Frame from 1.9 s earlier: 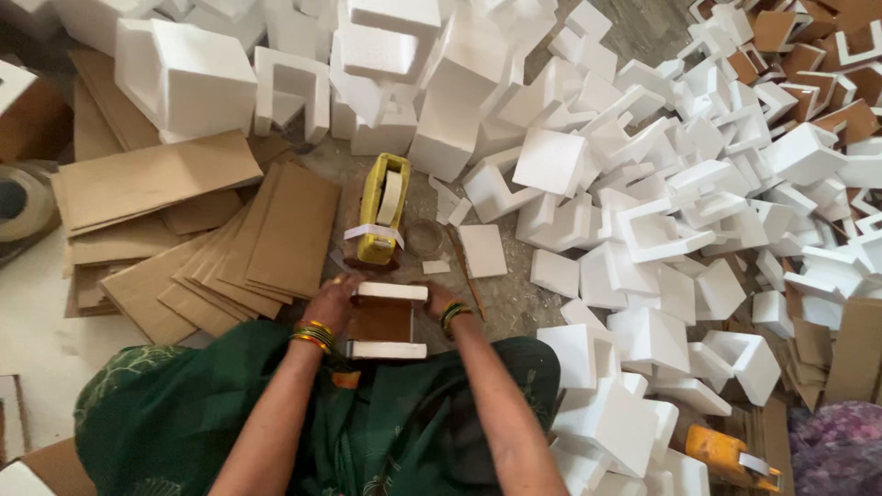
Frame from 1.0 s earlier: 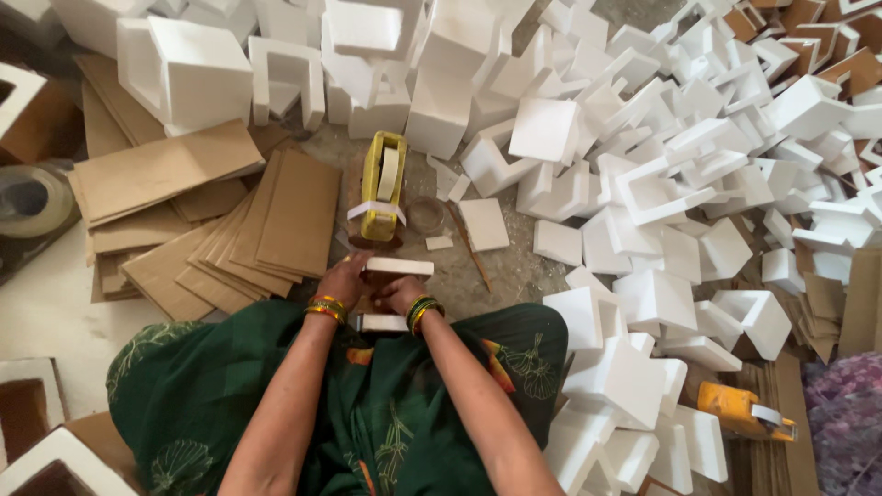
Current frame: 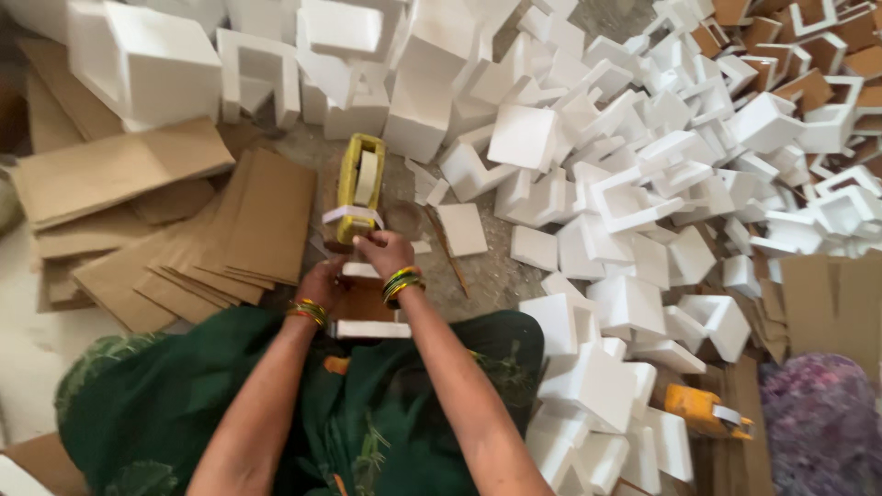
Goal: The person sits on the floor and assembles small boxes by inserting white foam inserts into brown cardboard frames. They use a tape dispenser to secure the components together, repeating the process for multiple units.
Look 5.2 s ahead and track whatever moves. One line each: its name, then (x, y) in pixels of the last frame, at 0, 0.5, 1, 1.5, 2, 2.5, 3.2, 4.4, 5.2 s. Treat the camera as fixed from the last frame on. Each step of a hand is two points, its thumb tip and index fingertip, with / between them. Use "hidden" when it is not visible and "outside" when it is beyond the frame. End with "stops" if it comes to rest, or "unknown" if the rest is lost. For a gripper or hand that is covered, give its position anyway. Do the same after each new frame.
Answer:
cardboard-covered foam U-piece: (369, 302) (388, 294) (385, 298) (373, 297) (359, 265) (364, 279) (376, 304) (426, 399) (314, 297)
left hand: (342, 282)/(348, 260) (374, 272)/(363, 243) (371, 284)/(365, 262) (352, 312)/(339, 291) (339, 291)/(323, 273) (347, 297)/(342, 296) (351, 321)/(324, 291) (392, 428)/(435, 439) (277, 333)/(279, 287)
right hand: (358, 244)/(368, 245) (370, 252)/(380, 243) (393, 278)/(397, 260) (390, 210)/(386, 209) (351, 313)/(353, 311) (365, 346)/(366, 341) (397, 247)/(391, 256) (437, 373)/(401, 301) (411, 302)/(406, 306)

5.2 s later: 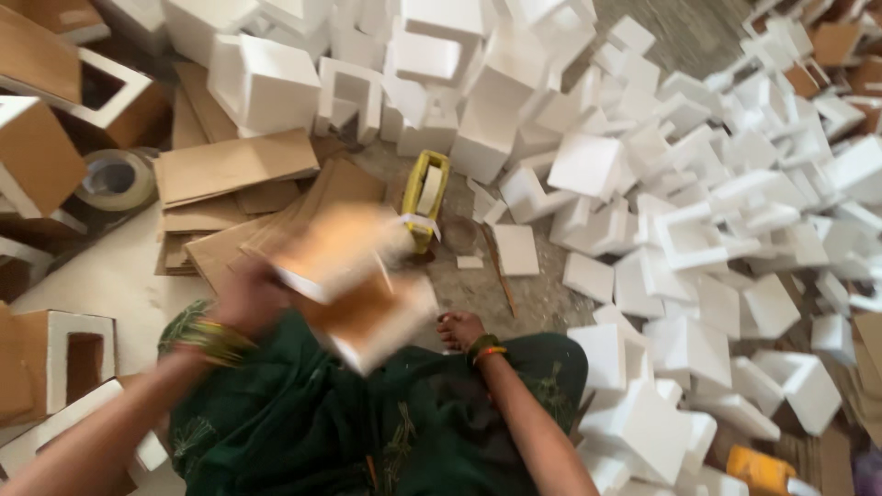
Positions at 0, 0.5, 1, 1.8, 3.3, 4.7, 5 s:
white foam U-shaped insert: (601, 357) (601, 357) (601, 357) (616, 358) (416, 287) hidden hidden
orange-brown cardboard liner: (345, 190) (345, 190) (353, 206) (346, 205) (291, 220) (423, 285) (425, 284)
left hand: (316, 313)/(323, 274) (276, 174)/(265, 154) (359, 270)/(335, 228) (361, 258)/(308, 226) (300, 272)/(252, 199) (404, 280)/(401, 275) (404, 279)/(400, 276)
right hand: (442, 314)/(437, 317) (419, 345)/(420, 310) (409, 355)/(417, 323) (610, 368)/(641, 364) (398, 319)/(381, 306) (443, 279)/(445, 284) (437, 292)/(443, 291)

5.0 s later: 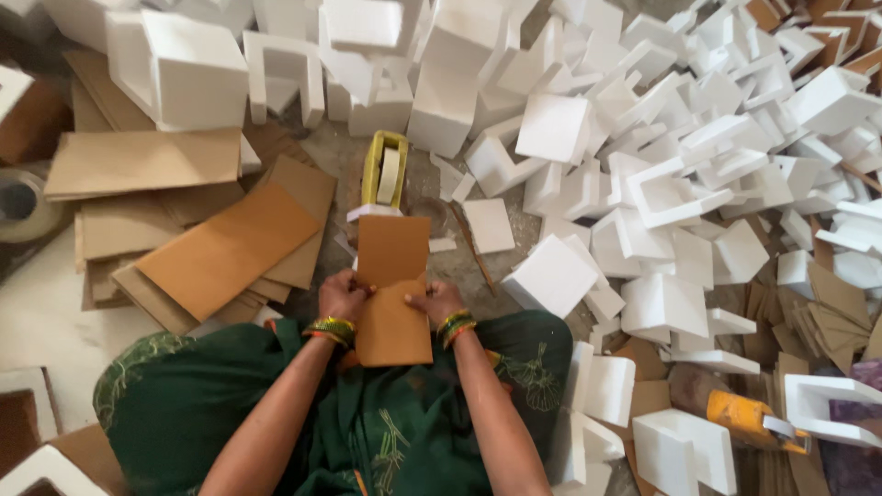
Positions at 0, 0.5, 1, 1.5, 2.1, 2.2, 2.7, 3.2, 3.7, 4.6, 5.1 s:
white foam U-shaped insert: hidden (388, 325) (388, 310) (383, 307) (383, 308) (383, 306) (381, 300) (386, 308) (383, 301) (386, 303) (393, 301)
left hand: (369, 286)/(364, 282) (363, 300)/(354, 296) (365, 310)/(351, 289) (365, 290)/(356, 286) (364, 292)/(345, 297) (364, 291)/(346, 295) (359, 288)/(347, 288) (240, 221)/(234, 216) (376, 285)/(358, 257) (369, 286)/(364, 272) (363, 291)/(364, 272)
right hand: (406, 294)/(412, 292) (395, 300)/(407, 300) (397, 303)/(405, 298) (398, 293)/(404, 290) (394, 290)/(408, 284) (398, 295)/(408, 298) (386, 338)/(380, 325) (385, 340)/(381, 334) (380, 339)/(373, 330) (383, 337)/(376, 327) (377, 339)/(369, 313)

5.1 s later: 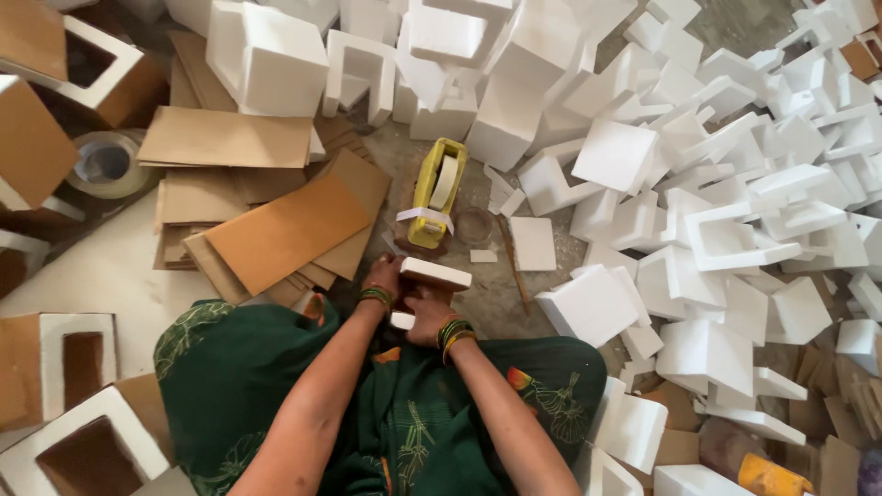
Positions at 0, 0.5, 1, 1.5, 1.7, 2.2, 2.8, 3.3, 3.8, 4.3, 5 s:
white foam U-shaped insert: (429, 293) (425, 300) (410, 302) (409, 305) (415, 301) (418, 293) (417, 288) (422, 294) (419, 296) (418, 298) (507, 313)
orange-brown cardboard liner: (427, 289) (422, 295) (408, 297) (407, 299) (411, 297) (414, 288) (414, 285) (419, 291) (415, 293) (415, 295) (506, 311)
long tan cardboard sheet: (226, 139) (226, 139) (226, 139) (226, 139) (226, 139) (226, 139) (169, 122) (96, 163) (190, 209) (114, 249) (131, 230)
left hand: (401, 281)/(403, 262) (237, 174)/(228, 179) (251, 208)/(183, 188) (231, 181)/(188, 171) (210, 155)/(183, 151) (257, 166)/(214, 160) (227, 207)/(141, 165) (48, 182)/outside (95, 309)/(55, 205) (79, 342)/(21, 247) (131, 326)/(28, 271)
right hand: (410, 331)/(405, 304) (407, 348)/(400, 320) (393, 341)/(385, 326) (393, 343)/(387, 325) (398, 342)/(391, 325) (403, 335)/(393, 316) (403, 323)/(398, 310) (407, 338)/(394, 316) (403, 337)/(392, 318) (400, 336)/(388, 316) (488, 368)/(487, 312)

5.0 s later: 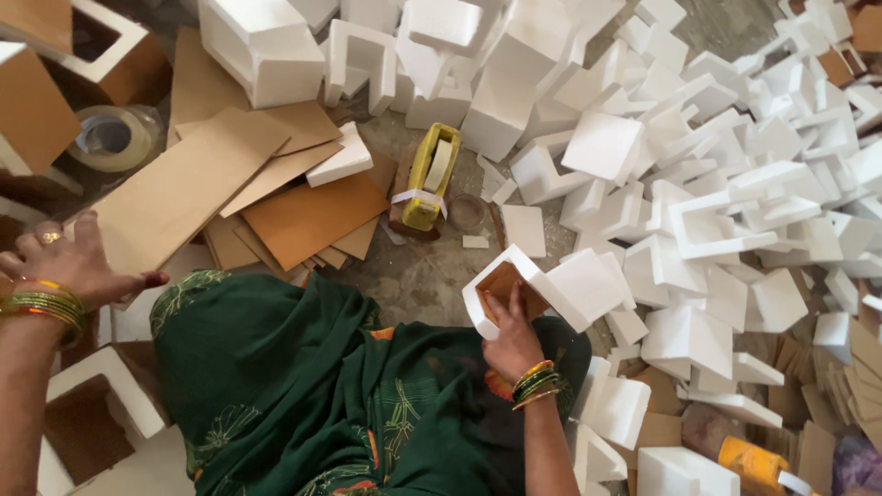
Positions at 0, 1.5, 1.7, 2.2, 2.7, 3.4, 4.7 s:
white foam U-shaped insert: (507, 292) (462, 275) (464, 283) (444, 274) (448, 277) (439, 291) (418, 263)
orange-brown cardboard liner: (506, 291) (477, 263) (481, 272) (450, 267) (444, 270) (439, 292) (425, 267)
long tan cardboard sheet: (172, 193) (204, 188) stops
long brown cardboard wrapper strip: hidden (402, 280) (403, 285) (444, 274) (460, 259) (460, 265) (418, 227)
left hand: (162, 281)/(78, 221) (379, 311)/(392, 251) (381, 307)/(380, 253) (389, 271)/(390, 265) (415, 291)/(433, 255) (421, 299)/(437, 277) (414, 272)/(425, 231)
right hand: (486, 341)/(488, 291) (435, 283)/(445, 282) (437, 284)/(445, 285) (405, 283)/(414, 276) (412, 309)/(406, 304) (483, 257)/(497, 251) (429, 250)/(432, 228)

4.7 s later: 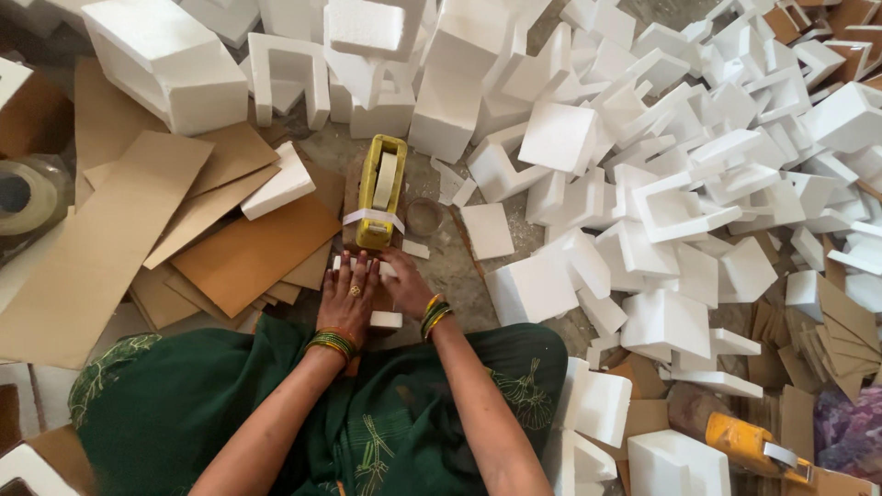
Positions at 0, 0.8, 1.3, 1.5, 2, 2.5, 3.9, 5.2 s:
white foam U-shaped insert: (372, 292) (370, 290) (370, 291) (369, 291) (362, 288) (361, 287) (364, 291) (356, 299)
long brown cardboard wrapper strip: (367, 254) (373, 256) (370, 255) (371, 254) (365, 251) (366, 252) (369, 328) hidden
left hand: (367, 304)/(373, 259) (364, 304)/(370, 256) (362, 300)/(370, 256) (365, 300)/(369, 255) (352, 300)/(369, 264) (351, 316)/(359, 270) (348, 310)/(358, 273) (337, 307)/(344, 288)
right hand: (383, 275)/(383, 251) (416, 255)/(415, 265) (392, 253)/(392, 255) (394, 255)/(393, 258) (381, 271)/(385, 254) (379, 275)/(384, 255) (387, 280)/(401, 277) (382, 247)/(381, 244)

